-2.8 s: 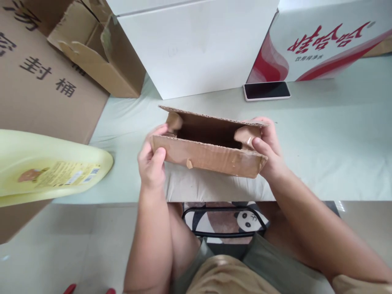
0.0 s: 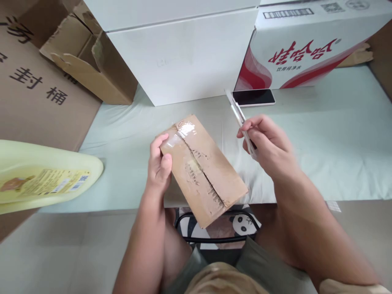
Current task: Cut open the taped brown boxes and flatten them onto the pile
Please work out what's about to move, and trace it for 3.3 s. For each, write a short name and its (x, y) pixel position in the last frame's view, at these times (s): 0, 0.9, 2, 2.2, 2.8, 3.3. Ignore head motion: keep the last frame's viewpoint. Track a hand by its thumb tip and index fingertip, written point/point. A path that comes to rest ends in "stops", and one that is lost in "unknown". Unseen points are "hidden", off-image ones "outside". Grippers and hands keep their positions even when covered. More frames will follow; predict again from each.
small taped brown cardboard box: (202, 170) (212, 177) stops
white utility knife: (243, 124) (236, 164) (231, 169) (235, 174) (245, 184) (252, 184)
left hand: (166, 157)/(165, 137) (182, 159)/(181, 141) (182, 159)/(180, 141) (181, 159)/(179, 141) (182, 160)/(180, 142) (179, 162)/(171, 137)
right hand: (242, 132)/(240, 131) (215, 162)/(209, 155) (214, 167)/(209, 161) (217, 168)/(211, 164) (225, 173)/(224, 178) (230, 179)/(224, 177)

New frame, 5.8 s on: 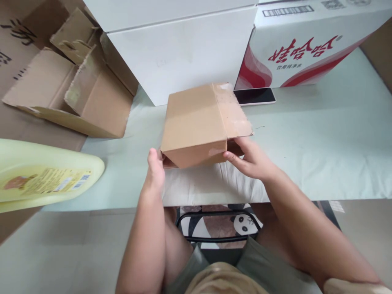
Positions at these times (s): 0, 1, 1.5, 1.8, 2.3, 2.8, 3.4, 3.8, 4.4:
small taped brown cardboard box: (202, 127) (199, 128) (198, 156) (199, 157) (182, 124) (191, 115) (242, 42) (243, 46) (235, 55)
left hand: (145, 148)/(172, 145) (150, 151)/(161, 163) unknown
right hand: (222, 153)/(220, 147) (249, 123)/(240, 123) (252, 136)/(246, 132) (250, 135)/(247, 135) (251, 124)/(251, 121) (245, 125)/(242, 127) (293, 117)/(275, 129) (298, 121)/(287, 134) (281, 121)/(272, 131)

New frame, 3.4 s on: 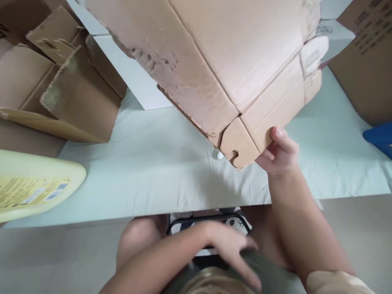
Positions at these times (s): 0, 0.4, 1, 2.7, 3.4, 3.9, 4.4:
small taped brown cardboard box: (230, 57) (231, 61) (223, 67) (337, 82) (327, 82) (318, 82) (318, 82)
right hand: (274, 128)/(260, 138) (278, 131)/(270, 142) (265, 130)/(257, 138) (313, 99)/(318, 93) unknown

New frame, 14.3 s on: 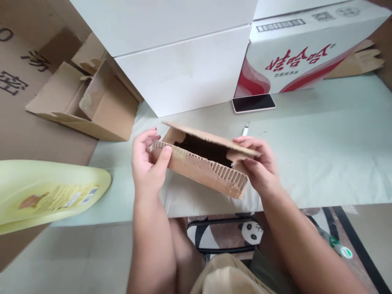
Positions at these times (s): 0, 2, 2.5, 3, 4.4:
brown cardboard box with torn flaps: (202, 159) (199, 155) (194, 157) (199, 159) (206, 155)
left hand: (169, 147)/(157, 135) (177, 142)/(173, 139) (172, 147)/(167, 142) (166, 152)/(172, 144) unknown

